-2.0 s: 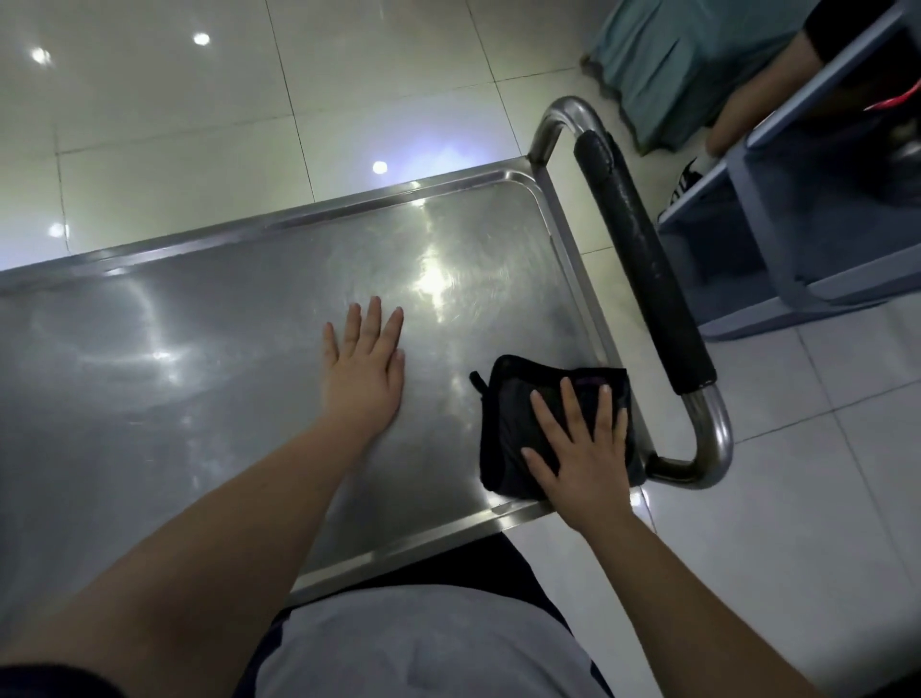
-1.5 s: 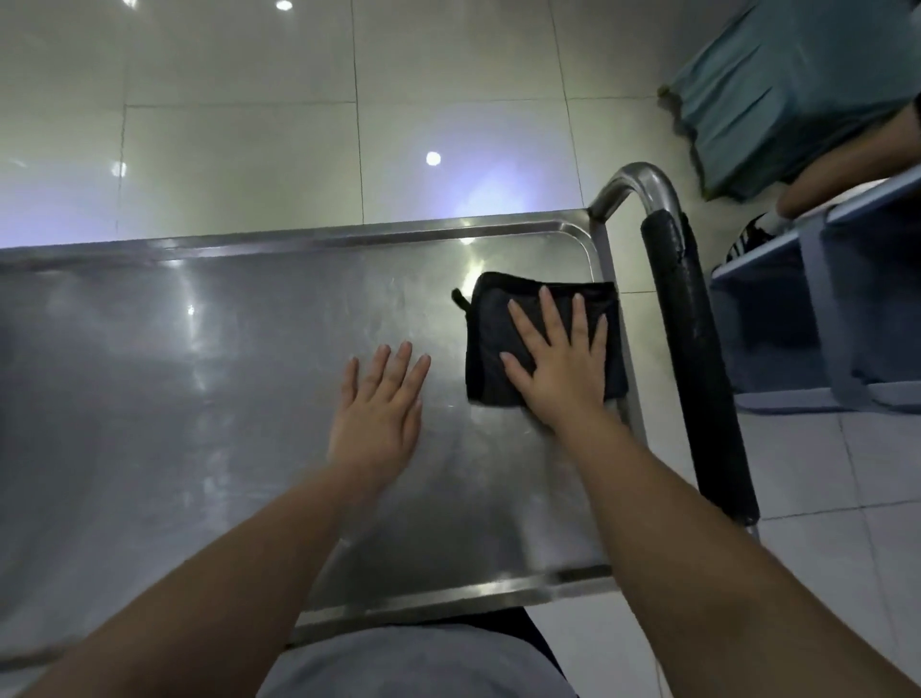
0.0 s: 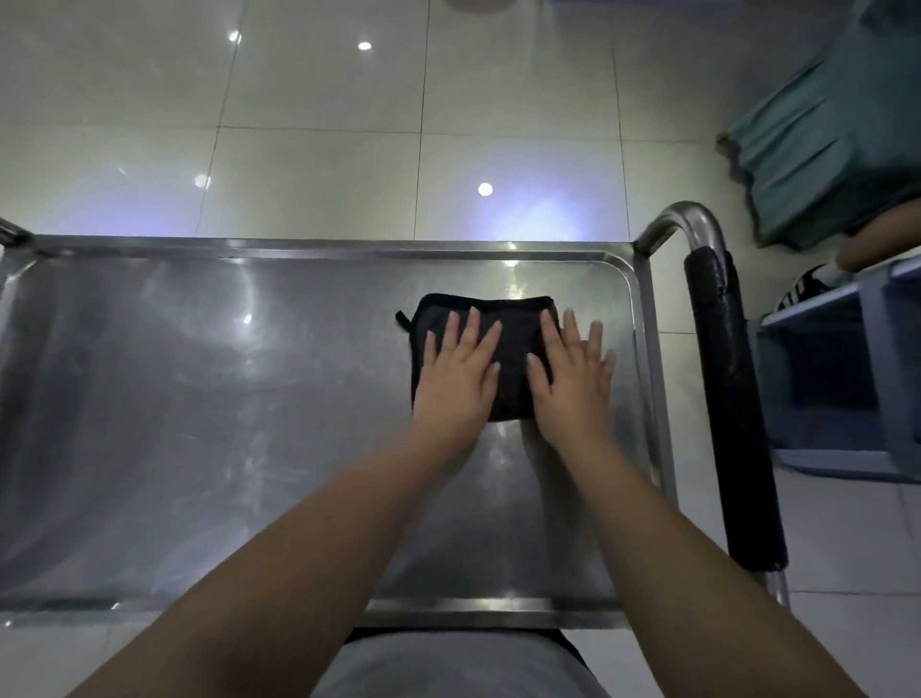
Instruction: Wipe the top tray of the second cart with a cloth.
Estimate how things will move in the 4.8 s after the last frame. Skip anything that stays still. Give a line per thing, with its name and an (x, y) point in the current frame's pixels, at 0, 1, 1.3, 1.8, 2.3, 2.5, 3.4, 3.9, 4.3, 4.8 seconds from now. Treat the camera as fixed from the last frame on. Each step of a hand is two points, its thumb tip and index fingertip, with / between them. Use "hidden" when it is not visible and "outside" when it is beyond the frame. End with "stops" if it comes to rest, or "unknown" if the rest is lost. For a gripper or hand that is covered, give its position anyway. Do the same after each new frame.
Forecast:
dark gray folded cloth: (484, 358) (490, 301) (460, 353) (433, 453) (416, 537) (412, 519) (355, 306) (328, 537) (325, 538) (265, 322)
left hand: (495, 358)/(494, 315) (558, 314)/(531, 263) (527, 369)/(500, 313) (504, 469)/(477, 405) (494, 561)/(465, 485) (487, 536)/(461, 464) (419, 322)/(395, 268) (396, 565)/(378, 491) (390, 559)/(373, 487) (328, 335)/(307, 279)
right hand: (531, 354)/(546, 314) (565, 376)/(579, 339) (559, 376)/(576, 338) (535, 399)/(549, 356) (518, 429)/(525, 386) (518, 432)/(526, 388) (452, 372)/(461, 332) (452, 373)/(463, 333) (372, 358)/(368, 321) (368, 367)/(374, 327)

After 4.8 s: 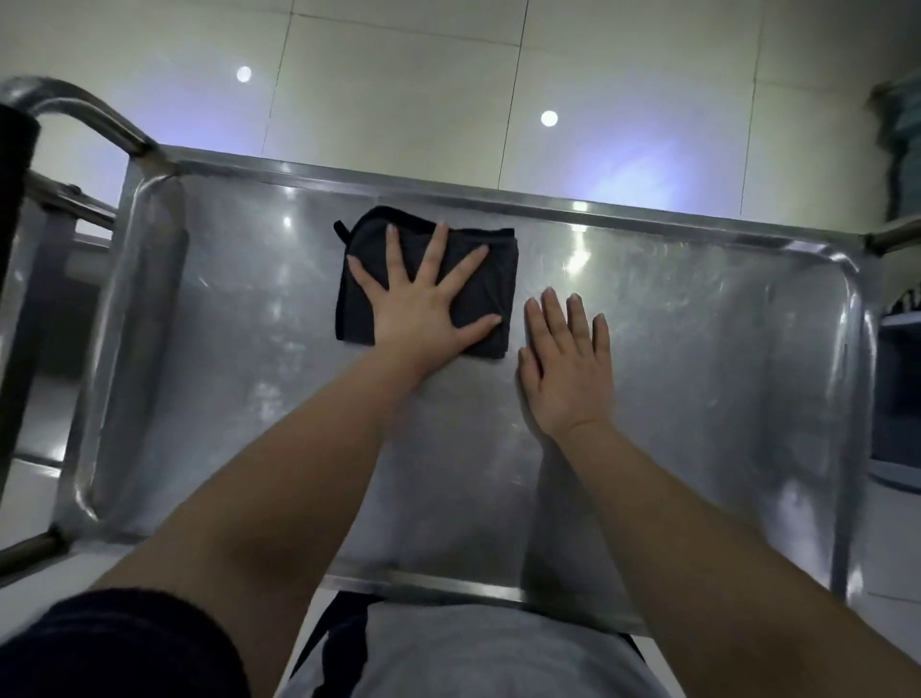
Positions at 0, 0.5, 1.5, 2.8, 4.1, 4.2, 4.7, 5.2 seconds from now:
dark gray folded cloth: (426, 285) (410, 354) (306, 425) (217, 469) (153, 489) (142, 495) (134, 480) (338, 408)
left hand: (498, 310)/(475, 239) (481, 387)/(459, 315) (375, 448)/(346, 375) (285, 498)/(267, 421) (224, 509)/(198, 436) (200, 504)/(185, 440) (170, 575)/(155, 518) (291, 403)/(295, 383)
right hand: (529, 348)/(537, 302) (529, 343)/(537, 297) (417, 363)/(427, 317) (321, 360)/(322, 311) (305, 378)/(298, 332) (258, 448)/(245, 419) (212, 495)/(205, 494) (362, 437)/(372, 371)

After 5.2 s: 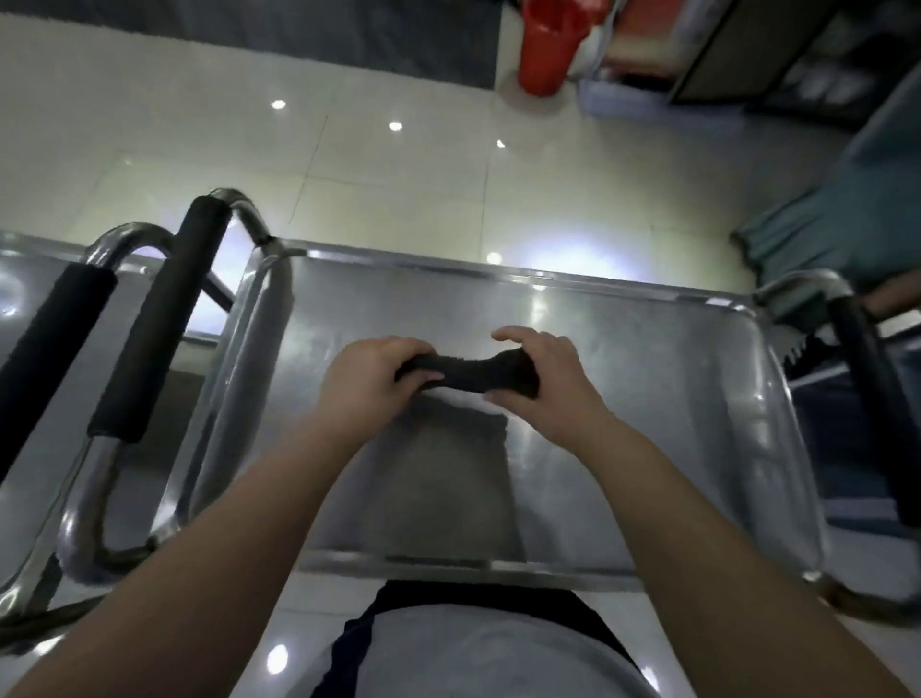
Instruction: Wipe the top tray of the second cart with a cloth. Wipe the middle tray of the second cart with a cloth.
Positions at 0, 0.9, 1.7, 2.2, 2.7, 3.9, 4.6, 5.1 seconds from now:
dark gray folded cloth: (468, 374) outside outside (552, 532) (559, 535) (559, 525) (560, 527) (554, 443)
left hand: (435, 371)/(436, 360) outside (495, 682)/(496, 664) (522, 513)/(519, 503) (533, 567)/(538, 547) (510, 499)/(505, 468) (509, 460)/(506, 432) (502, 450)/(497, 424)
right hand: (486, 392)/(492, 346) outside outside (593, 530)/(597, 518) (593, 573)/(590, 554) (526, 521)/(544, 490) (530, 527)/(541, 488) (527, 439)/(539, 411)

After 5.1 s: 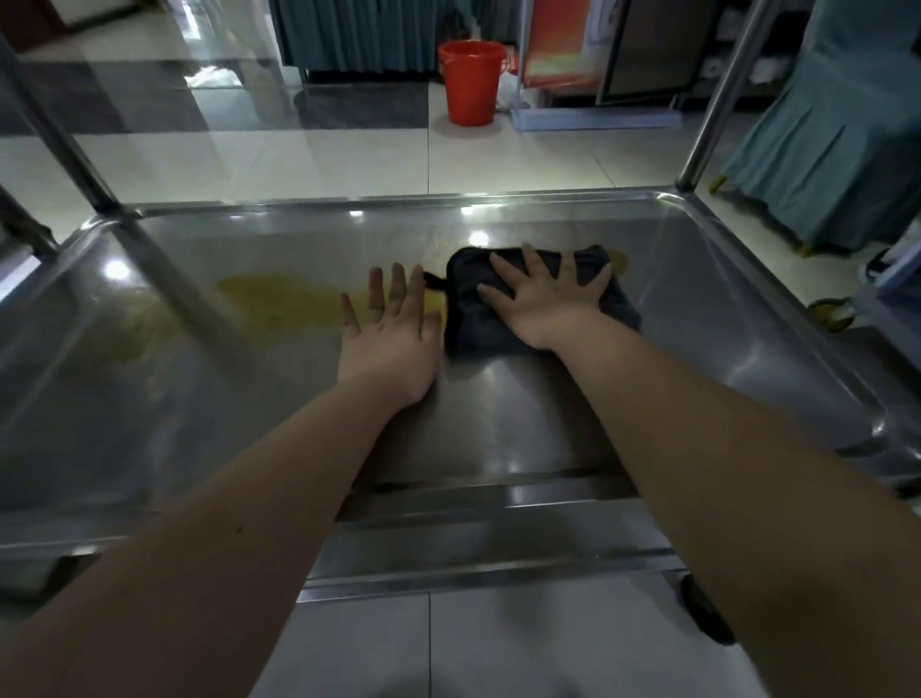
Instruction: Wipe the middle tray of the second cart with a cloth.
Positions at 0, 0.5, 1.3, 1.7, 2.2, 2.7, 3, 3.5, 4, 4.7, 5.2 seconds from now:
dark gray folded cloth: (535, 301) (563, 353) (531, 292) (519, 271) (650, 266) (564, 282) (562, 299) (577, 333) (720, 340) (555, 406) (759, 385)
left hand: (429, 309)/(412, 265) (427, 310)/(420, 273) (428, 279)/(425, 245) (432, 274)/(429, 240) (457, 277)/(460, 248) (441, 269)/(438, 234) (450, 276)/(452, 243) (424, 271)/(423, 261) (433, 277)/(437, 271) (428, 278)/(442, 276) (432, 281)/(441, 278)
right hand: (478, 288)/(494, 253) (498, 354)/(505, 305) (477, 282)/(490, 249) (473, 264)/(483, 234) (610, 254)/(618, 228) (517, 278)/(525, 246) (519, 295)/(524, 260) (526, 330)/(531, 285) (665, 330)/(679, 290) (500, 405)/(507, 342) (689, 375)/(693, 322)

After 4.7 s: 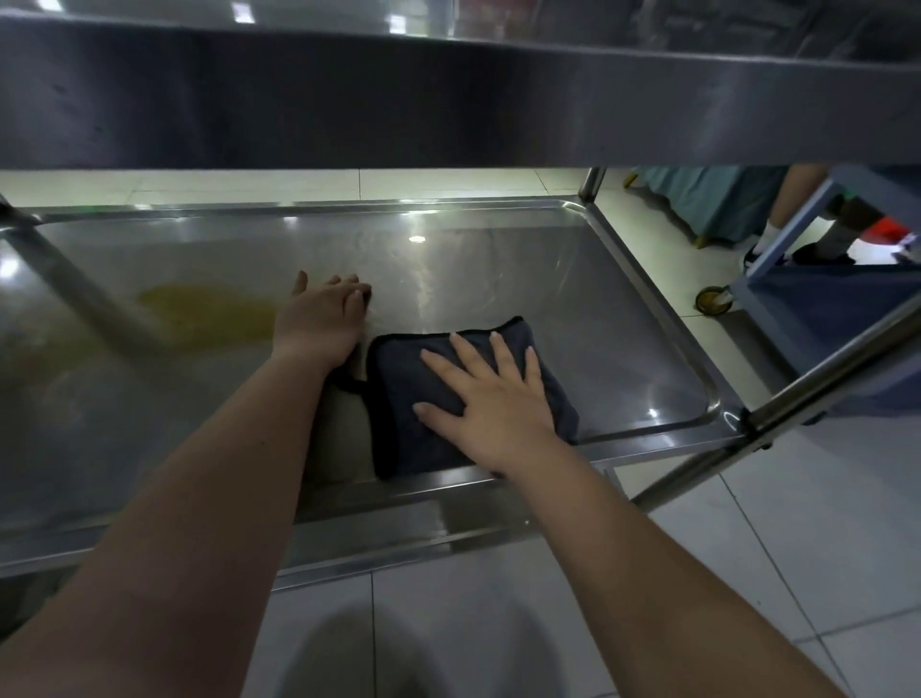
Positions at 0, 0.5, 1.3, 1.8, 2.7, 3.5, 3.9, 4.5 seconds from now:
dark gray folded cloth: (466, 402) (628, 375) (425, 274) (431, 286) (278, 427) (278, 289) (283, 300) (167, 432)
left hand: (352, 289)/(366, 285) (356, 290)/(366, 286) (348, 283)/(346, 255) (343, 277)/(337, 250) (262, 376)/(260, 337) (350, 279)/(326, 247) (356, 301)/(338, 264) (263, 431)/(245, 361)
right hand: (418, 404)/(425, 347) (576, 369)/(582, 323) (378, 270)/(394, 239) (385, 287)/(399, 254) (306, 363)/(315, 321) (375, 316)/(376, 287) (378, 320)/(376, 289) (351, 320)/(347, 291)

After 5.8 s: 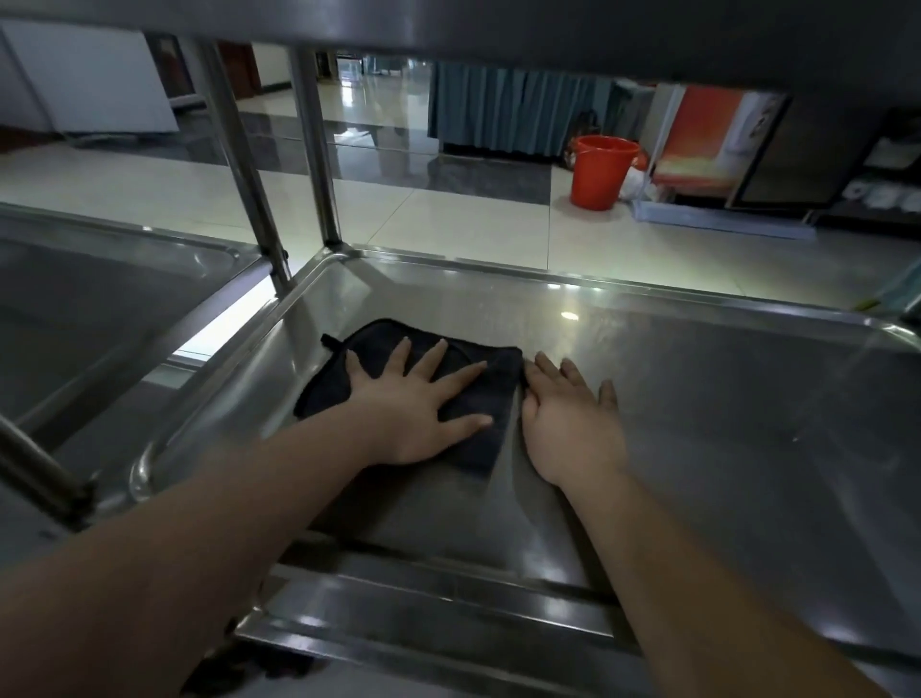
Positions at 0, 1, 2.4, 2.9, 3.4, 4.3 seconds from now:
dark gray folded cloth: (414, 391) (319, 372) (288, 410) (358, 323) (510, 347) (546, 356)
left hand: (490, 412)/(485, 357) (390, 385)/(387, 330) (372, 430)/(366, 363) (433, 335)/(415, 292) (580, 368)/(558, 318) (545, 331)/(537, 291)
right hand: (529, 387)/(525, 351) (413, 395)/(425, 348) (499, 450)/(508, 400) (477, 485)/(491, 411) stops

